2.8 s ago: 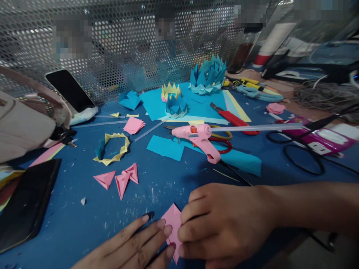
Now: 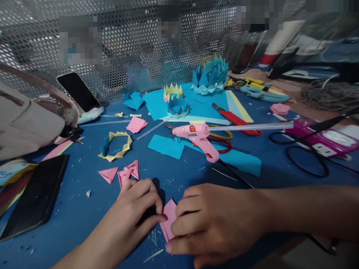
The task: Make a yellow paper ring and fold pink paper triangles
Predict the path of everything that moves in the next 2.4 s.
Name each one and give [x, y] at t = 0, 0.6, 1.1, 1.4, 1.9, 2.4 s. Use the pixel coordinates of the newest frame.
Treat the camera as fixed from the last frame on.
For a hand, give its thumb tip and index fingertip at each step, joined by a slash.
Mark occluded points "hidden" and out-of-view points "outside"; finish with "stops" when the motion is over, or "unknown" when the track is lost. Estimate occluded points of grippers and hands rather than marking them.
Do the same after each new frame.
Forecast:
pink folded paper piece: [169, 220] [168, 218] [166, 216] [167, 216] [169, 225] [171, 234]
right hand: [187, 263]/[170, 247] [185, 256]/[174, 247] [186, 252]/[170, 242] [182, 249]/[168, 242] [180, 221]/[180, 224] [173, 234]/[174, 222]

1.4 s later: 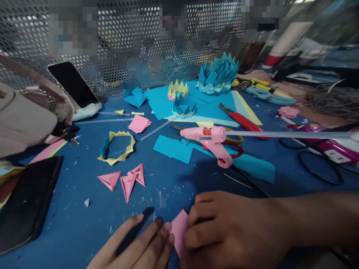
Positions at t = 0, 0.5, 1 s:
pink folded paper piece: [180, 232] [186, 246] [189, 255]
right hand: outside/[185, 264] [201, 243]/[196, 242] [190, 255]/[189, 238]

